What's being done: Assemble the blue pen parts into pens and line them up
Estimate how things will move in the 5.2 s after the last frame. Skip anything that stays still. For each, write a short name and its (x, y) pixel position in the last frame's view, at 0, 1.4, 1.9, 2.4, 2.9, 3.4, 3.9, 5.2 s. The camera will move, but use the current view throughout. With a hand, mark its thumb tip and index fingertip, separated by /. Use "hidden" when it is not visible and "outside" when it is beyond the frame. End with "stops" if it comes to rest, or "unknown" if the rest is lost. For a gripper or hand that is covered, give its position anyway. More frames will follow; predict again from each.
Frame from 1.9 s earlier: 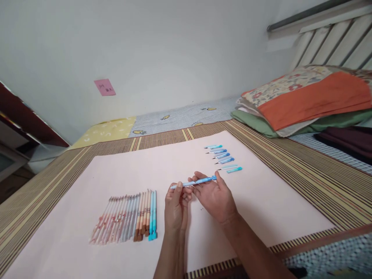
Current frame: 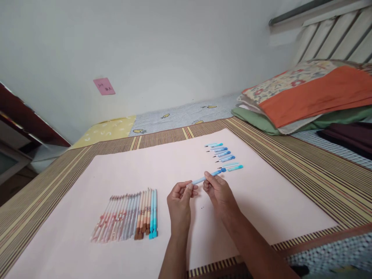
blue pen with dark blue top: (205, 178) (203, 177) (180, 195) (156, 217) (161, 209) stops
light blue lower pen barrel: (230, 164) (230, 164) (230, 164) (230, 164) (230, 164) (227, 168) (224, 170) (215, 176)
turquoise upper pen barrel: (235, 168) (235, 168) (235, 168) (235, 168) (235, 168) (233, 170) (231, 172) (223, 181)
white ink refill with black tip: (227, 167) (227, 167) (227, 167) (227, 167) (227, 167) (227, 167) (222, 169) (213, 175)
left hand: (194, 183)/(193, 182) (183, 182)/(185, 185) (143, 183)/(145, 181) (133, 189)/(132, 188) (139, 187)/(137, 186) (145, 185)/(143, 184) (148, 186)/(147, 183) (163, 183)/(164, 182)
right hand: (205, 172)/(210, 182) (212, 167)/(208, 172) (186, 199)/(187, 198) (165, 237)/(163, 227) (189, 198)/(186, 198) (237, 170)/(229, 161) (230, 173)/(226, 171) (225, 173)/(223, 176)

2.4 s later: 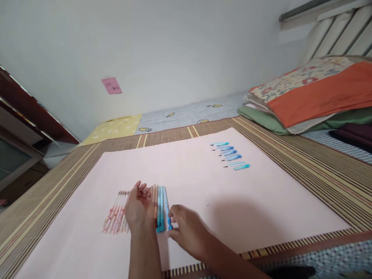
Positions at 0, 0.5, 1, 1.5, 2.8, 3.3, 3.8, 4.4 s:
blue pen with dark blue top: (167, 209) (173, 202) stops
light blue lower pen barrel: (236, 164) (236, 164) (233, 166) (231, 169) (222, 174) (194, 185) (184, 176) (189, 182)
turquoise upper pen barrel: (242, 167) (242, 167) (240, 169) (238, 171) (228, 179) (239, 179) stops
white ink refill with black tip: (232, 166) (232, 166) (232, 166) (228, 168) (219, 173) (223, 172) stops
left hand: (141, 185)/(140, 184) (146, 183)/(144, 182) (152, 181)/(150, 180) (155, 182)/(154, 179) (170, 180)/(170, 179) (197, 184)/(195, 184) (180, 178)/(182, 180) (187, 185)/(187, 183)
right hand: (172, 231)/(170, 222) (195, 195)/(192, 194) (243, 169)/(235, 160) (235, 172)/(231, 170) (231, 171)/(228, 174) (202, 184)/(201, 185) (228, 182)/(225, 186) (218, 199)/(213, 202)

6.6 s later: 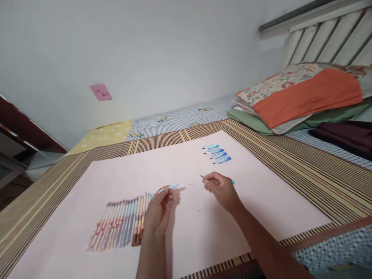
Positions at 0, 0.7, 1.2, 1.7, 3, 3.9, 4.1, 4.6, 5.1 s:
light blue lower pen barrel: (171, 188) (172, 186) (175, 187) (178, 188) hidden (176, 186) (177, 185) (178, 186) (181, 186)
white ink refill with black tip: (209, 178) (209, 178) (209, 178) (209, 178) (209, 178) (209, 177) (207, 174) (201, 174) (197, 177)
right hand: (205, 181)/(204, 182) (194, 177)/(190, 180) (195, 175)/(192, 178) (195, 177)/(191, 177) (191, 184)/(184, 177) (225, 181)/(221, 180) (216, 177)/(214, 176) (208, 173)/(208, 175) (205, 173)/(204, 177)

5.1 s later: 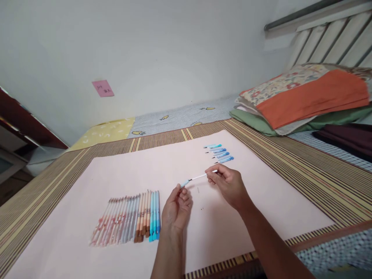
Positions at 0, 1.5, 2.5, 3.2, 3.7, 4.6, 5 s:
light blue lower pen barrel: (184, 184) (188, 188) (181, 189) (172, 188) (176, 190) (180, 189) (185, 186)
turquoise upper pen barrel: hidden (227, 176) (204, 187) (197, 182) (194, 191) (200, 176) (217, 175)
white ink refill with black tip: (203, 175) (187, 171) (181, 178) (168, 178) (178, 181) (186, 177) (191, 179)
left hand: (181, 184)/(181, 189) (189, 188)/(188, 187) (194, 186)/(190, 189) (183, 184)/(182, 186) (186, 185)/(187, 187) (185, 184)/(189, 184) (185, 186)/(189, 183)
right hand: (209, 172)/(207, 176) (228, 178)/(225, 178) (195, 188)/(194, 189) (196, 182)/(195, 190) (192, 191)/(184, 190) (203, 178)/(200, 180) (212, 176)/(212, 174)

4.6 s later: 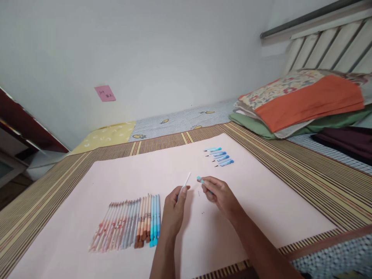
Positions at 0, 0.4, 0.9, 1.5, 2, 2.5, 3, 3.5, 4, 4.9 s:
light blue lower pen barrel: (181, 192) (186, 190) (187, 191) (188, 192) (189, 192) (193, 194) (194, 194) (192, 194) (196, 196) (195, 196)
turquoise upper pen barrel: (201, 180) (216, 178) (216, 177) (217, 179) (209, 183) (208, 184) (207, 182) (207, 183) (207, 184) (203, 182)
white ink refill with black tip: (187, 181) (192, 183) (197, 185) (198, 186) (196, 190) hidden hidden hidden hidden hidden
left hand: (186, 187)/(190, 187) (186, 189)/(190, 186) (189, 191)/(191, 186) (189, 192)/(191, 186) (190, 194)/(192, 187) (193, 193)/(198, 193) (195, 193)/(199, 193) (194, 194)/(197, 193) (197, 196)/(200, 200) (194, 191)/(199, 200)
right hand: (204, 182)/(201, 183) (212, 180)/(213, 177) (214, 178)/(213, 175) (215, 180)/(214, 177) (206, 185)/(205, 182) (206, 186)/(203, 183) (202, 185)/(200, 184) (200, 183)/(203, 191) (198, 184)/(208, 192) (195, 188)/(196, 193)

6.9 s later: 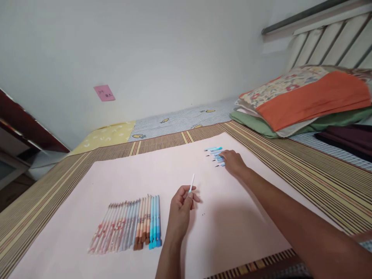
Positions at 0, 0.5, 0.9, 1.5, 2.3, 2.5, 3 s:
turquoise upper pen barrel: (217, 153) (217, 154) (217, 157) (208, 179) (200, 185) stops
white ink refill with black tip: (192, 183) (189, 183) (192, 183) (194, 186) (190, 193) hidden hidden
left hand: (194, 191)/(195, 189) (192, 192)/(192, 189) (190, 189)/(194, 191) (189, 193)/(193, 194) (188, 197)/(190, 201) (190, 196)/(191, 199) (191, 194)/(192, 195)
right hand: (226, 158)/(219, 157) (225, 157)/(221, 158) (216, 158)/(214, 157) (206, 178)/(206, 178) (196, 188)/(193, 186) stops

